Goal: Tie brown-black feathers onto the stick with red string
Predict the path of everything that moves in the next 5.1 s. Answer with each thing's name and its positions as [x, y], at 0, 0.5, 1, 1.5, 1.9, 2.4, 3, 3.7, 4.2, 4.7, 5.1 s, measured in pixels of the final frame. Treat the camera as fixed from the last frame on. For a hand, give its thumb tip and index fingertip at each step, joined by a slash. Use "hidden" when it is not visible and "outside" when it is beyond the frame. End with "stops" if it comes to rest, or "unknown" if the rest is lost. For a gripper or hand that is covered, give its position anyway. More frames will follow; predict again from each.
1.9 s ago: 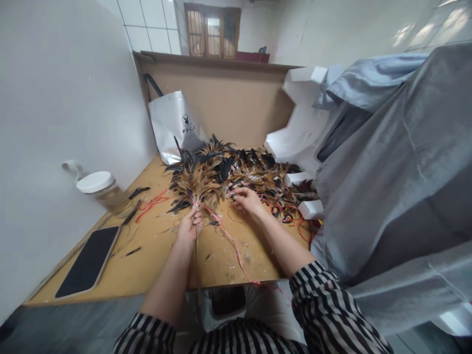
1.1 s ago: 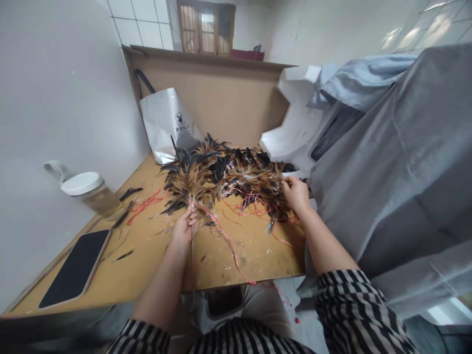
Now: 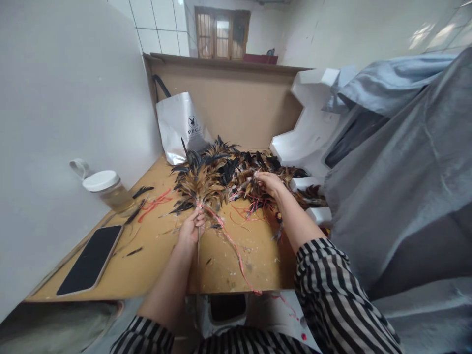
brown feather bunch: [249, 179] [270, 186] [283, 184] hidden hidden hidden hidden hidden hidden hidden hidden
brown feather bunch: hidden hidden hidden [243, 183] [253, 182] hidden hidden hidden hidden hidden hidden
brown feather bunch: hidden hidden hidden hidden hidden [246, 199] [254, 199] [315, 194] hidden hidden hidden
brown feather bunch: hidden hidden hidden hidden hidden hidden hidden hidden [232, 190] [234, 185] [272, 185]
right hand: [253, 177]/[255, 178] [280, 181]/[281, 181] [288, 183]/[286, 179] [243, 185]/[242, 186] [260, 174]/[260, 176] [246, 201]/[245, 199] [245, 191]/[247, 194] [311, 184]/[314, 184] [233, 192]/[231, 193] [235, 181]/[236, 185] [278, 184]/[279, 186]

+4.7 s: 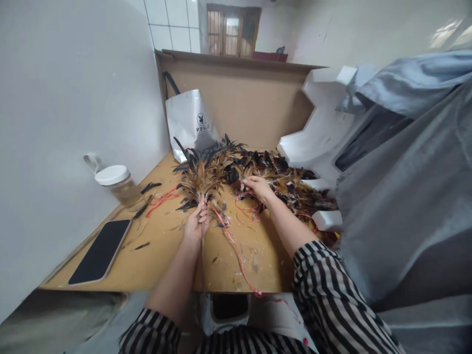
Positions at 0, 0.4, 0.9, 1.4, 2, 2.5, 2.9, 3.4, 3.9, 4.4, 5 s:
stick with brown-black feathers: [201, 186] [200, 187] [198, 187] [199, 187] [220, 190] [220, 191] [221, 190] [219, 191] [219, 191] [229, 188] [226, 190]
long red string: [233, 243] [233, 243] [233, 243] [233, 243] [233, 243] [249, 251] [246, 246] [244, 249] stops
brown feather bunch: [242, 184] [281, 186] hidden hidden hidden hidden hidden hidden hidden hidden hidden
golden-brown feather tuft: hidden hidden [230, 204] [224, 198] [227, 193] hidden hidden hidden hidden hidden hidden
left hand: [202, 207]/[200, 204] [201, 206]/[199, 206] [200, 205]/[198, 204] [201, 205]/[199, 204] [219, 207]/[218, 206] [221, 210]/[220, 208] [224, 208]/[223, 210] [221, 208]/[221, 214] [224, 210]/[225, 213] [229, 214]/[232, 206] [229, 212]/[228, 214]
right hand: [243, 181]/[244, 185] [288, 185]/[288, 187] [236, 208]/[238, 212] [230, 212]/[232, 214] [225, 202]/[227, 206] [221, 205]/[224, 206] [220, 205]/[226, 208] [219, 204]/[224, 213] unknown

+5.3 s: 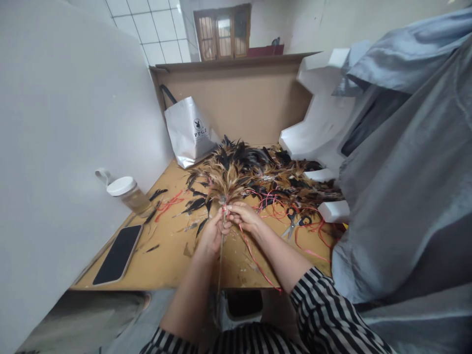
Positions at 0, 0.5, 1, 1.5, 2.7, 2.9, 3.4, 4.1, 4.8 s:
stick with brown-black feathers: [225, 191] [224, 193] [221, 192] [223, 190] [207, 190] stops
brown feather bunch: hidden hidden hidden hidden [256, 181] [260, 177] [258, 168] [285, 176] [265, 171]
left hand: [225, 209]/[229, 212] [226, 211]/[229, 219] [224, 211]/[225, 220] [229, 214]/[228, 215] [208, 206]/[209, 200] stops
right hand: [226, 208]/[229, 211] [226, 211]/[229, 217] [223, 209]/[225, 214] [222, 207]/[228, 210] [257, 183]/[255, 183] [262, 178]/[260, 177] [262, 172]/[264, 173] [295, 179]/[293, 177] [272, 170]/[273, 170]

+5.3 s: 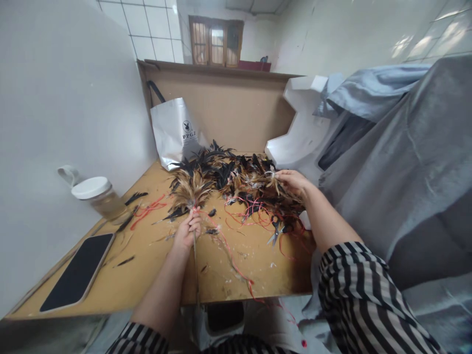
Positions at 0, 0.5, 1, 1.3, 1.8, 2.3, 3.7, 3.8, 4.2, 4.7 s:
brown feather bunch: [269, 179] [277, 182] [268, 176] [259, 182] hidden hidden hidden hidden hidden hidden
brown-black feather bunch: hidden hidden hidden hidden [258, 178] [322, 178] hidden hidden hidden hidden
brown-black feather bunch: hidden hidden hidden hidden hidden hidden [256, 181] [256, 179] [273, 176] [290, 186]
right hand: [274, 177]/[276, 178] [281, 192]/[279, 188] [270, 177]/[275, 179] [267, 175]/[268, 176] [259, 171]/[259, 173] [308, 178]/[312, 176] [258, 180]/[257, 180] [261, 177]/[259, 177] [275, 169]/[275, 170] [294, 187]/[292, 182]

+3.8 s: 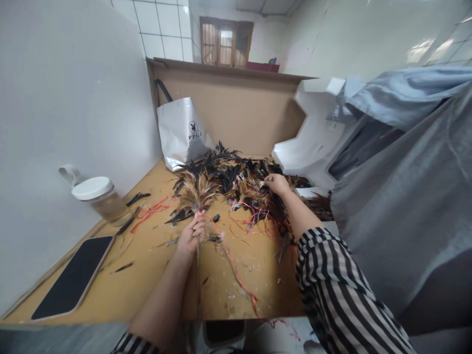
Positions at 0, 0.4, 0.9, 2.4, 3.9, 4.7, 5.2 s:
brown-black feather bunch: [262, 185] [281, 182] [299, 194] hidden hidden hidden hidden
dark feather bunch: hidden hidden hidden hidden [246, 188] [323, 197] hidden
right hand: [267, 183]/[265, 182] [283, 175]/[283, 176] [303, 195]/[301, 190] [270, 199]/[271, 198] [242, 187]/[247, 189] [319, 196]/[321, 195] [233, 194]/[231, 191]

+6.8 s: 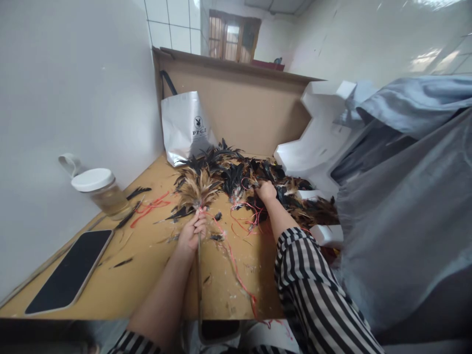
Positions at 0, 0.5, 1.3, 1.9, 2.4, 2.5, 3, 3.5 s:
golden-brown feather tuft: [258, 187] [262, 187] [242, 191] [229, 204] [226, 208] [221, 205] [255, 181] [327, 203]
right hand: [257, 188]/[259, 186] [257, 189]/[257, 188] [245, 190]/[242, 188] [225, 205]/[227, 206] [228, 214]/[236, 213] [223, 213]/[232, 210] [252, 188]/[251, 193] [317, 201]/[321, 195]

